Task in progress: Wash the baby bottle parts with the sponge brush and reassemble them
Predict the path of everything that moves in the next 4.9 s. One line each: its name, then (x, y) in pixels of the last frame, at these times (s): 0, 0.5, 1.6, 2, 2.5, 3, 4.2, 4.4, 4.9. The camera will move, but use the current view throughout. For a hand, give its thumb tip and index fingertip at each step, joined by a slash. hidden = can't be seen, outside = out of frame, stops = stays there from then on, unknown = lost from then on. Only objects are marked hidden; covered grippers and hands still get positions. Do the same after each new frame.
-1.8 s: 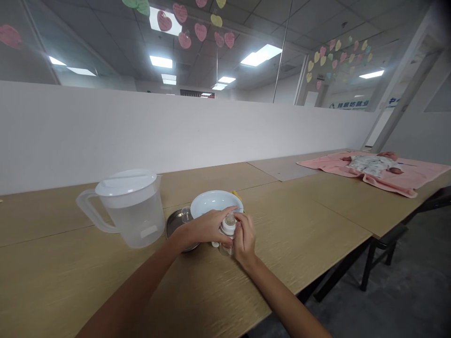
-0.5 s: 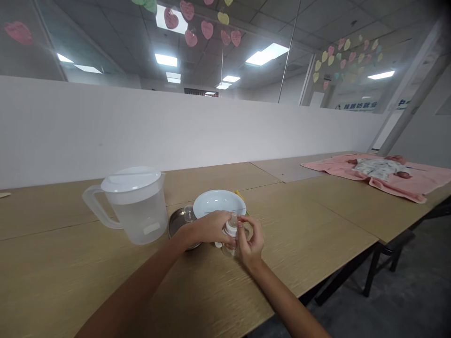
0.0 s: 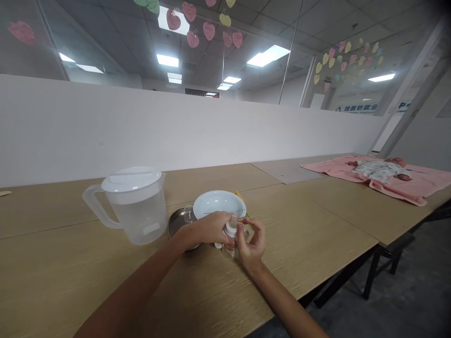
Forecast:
clear bottle cap: hidden hidden hidden hidden hidden hidden (194, 205) (227, 213) (229, 222)
left hand: (238, 247)/(237, 234) (237, 248)/(242, 213) (232, 250)/(237, 211) (230, 248)/(235, 209) (228, 249)/(237, 210) (226, 249)/(235, 211) (194, 207)/(195, 201) (225, 220)/(227, 207) (226, 226)/(231, 217)
right hand: (241, 228)/(246, 222) (245, 232)/(242, 227) (244, 230)/(239, 225) (231, 233)/(234, 218) (231, 233)/(231, 217) (226, 233)/(229, 224) (226, 234)/(234, 215) (226, 235)/(237, 213) (224, 238)/(231, 217)

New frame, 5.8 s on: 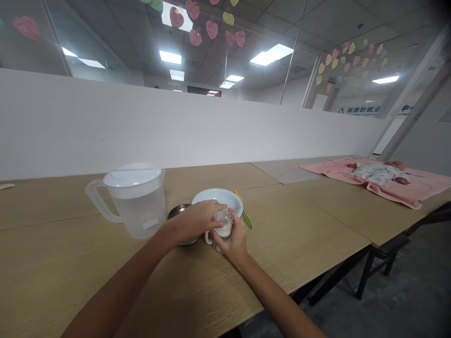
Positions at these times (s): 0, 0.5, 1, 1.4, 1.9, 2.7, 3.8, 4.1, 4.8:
baby bottle with white handles: (219, 239) (219, 240) (220, 241) (217, 240) (219, 245) (222, 248) (224, 247) (224, 247) (217, 240)
silicone nipple with straw: (224, 219) (223, 220) (224, 220) (221, 223) (223, 228) (226, 227) (226, 228) (226, 226) (219, 224)
clear bottle cap: (223, 219) (228, 225) (235, 233) (222, 242) (220, 238) (230, 188) (217, 216) (224, 212) (224, 212)
left hand: (223, 222)/(228, 214) (220, 225)/(226, 210) (222, 226)/(228, 212) (215, 237)/(216, 215) (221, 251)/(215, 223) (225, 256)/(223, 226) (225, 257)/(223, 227) (225, 255)/(222, 227) (221, 246)/(213, 219)
right hand: (213, 230)/(229, 209) (215, 230)/(228, 210) (215, 230)/(229, 209) (215, 236)/(227, 214) (220, 236)/(225, 216) (239, 197)/(248, 184) (226, 217)/(217, 212) (231, 204)/(225, 202) (215, 244)/(214, 226)

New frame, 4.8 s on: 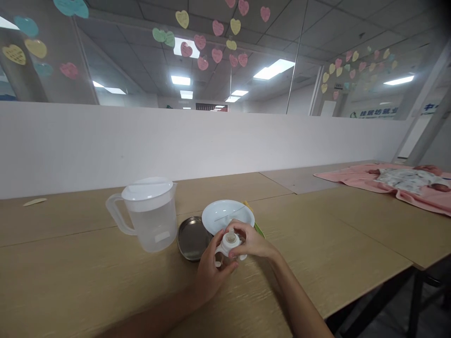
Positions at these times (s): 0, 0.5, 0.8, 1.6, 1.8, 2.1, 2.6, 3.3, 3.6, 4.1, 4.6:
white bottle collar ring: (231, 241) (230, 241) (236, 243) (245, 221) (252, 208) (263, 202) (261, 207) (242, 216) (248, 213) stops
silicone nipple with straw: (231, 237) (230, 233) (236, 236) (250, 214) (259, 203) (272, 202) (270, 207) (247, 217) (255, 215) (253, 215) (252, 217)
left hand: (234, 261)/(225, 231) (236, 263)/(222, 229) (240, 268)/(229, 230) (238, 265)/(226, 229) (238, 263)/(227, 229) (237, 262)/(228, 232) (237, 261)/(229, 233) (237, 262)/(231, 235) stops
right hand: (228, 258)/(226, 239) (238, 239)/(231, 212) (239, 237)/(228, 217) (250, 233)/(241, 213) (254, 215)/(251, 202) (263, 207)/(264, 203) (259, 210)/(266, 206) (235, 222)/(243, 218) (243, 217)/(253, 212) (242, 217)/(249, 211) (240, 217)/(249, 221)

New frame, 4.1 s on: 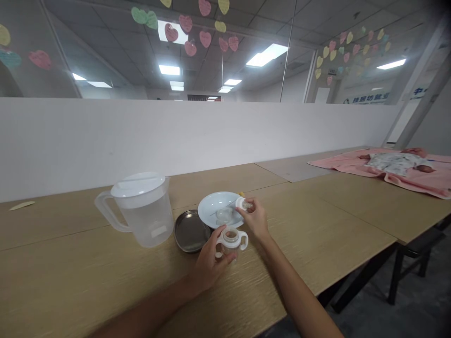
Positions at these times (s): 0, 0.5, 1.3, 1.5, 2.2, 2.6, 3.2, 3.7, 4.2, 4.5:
white bottle collar ring: (241, 204) (241, 205) (242, 205) (241, 205) (240, 204) (243, 203) (244, 204) (244, 205) (237, 217) (232, 221)
silicone nipple with straw: (248, 206) (246, 208) (246, 207) (246, 208) (245, 205) (244, 203) (216, 214) stops
right hand: (237, 208)/(244, 202) (235, 209)/(244, 212) (237, 208)/(246, 200) (237, 209)/(241, 203) (239, 209)/(237, 197) (241, 207)/(248, 198) (245, 207)/(241, 193) (240, 206)/(247, 194) (236, 218)/(235, 216) (240, 213)/(237, 213)

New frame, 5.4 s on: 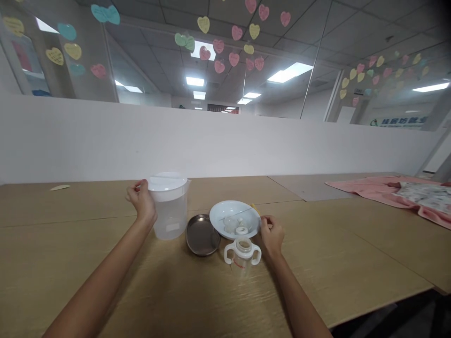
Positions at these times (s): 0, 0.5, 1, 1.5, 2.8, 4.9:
translucent pitcher with white lid: (174, 203) (177, 203) (189, 206) (185, 201) (212, 218) (169, 205)

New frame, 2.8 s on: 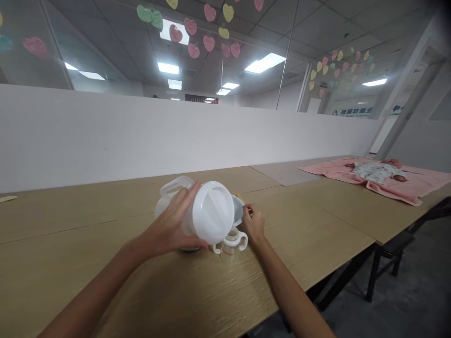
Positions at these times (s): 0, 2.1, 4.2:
translucent pitcher with white lid: (197, 214) (149, 206) (142, 210)
left hand: (208, 245)/(199, 182) (153, 178)/(117, 172) (221, 210)/(219, 215)

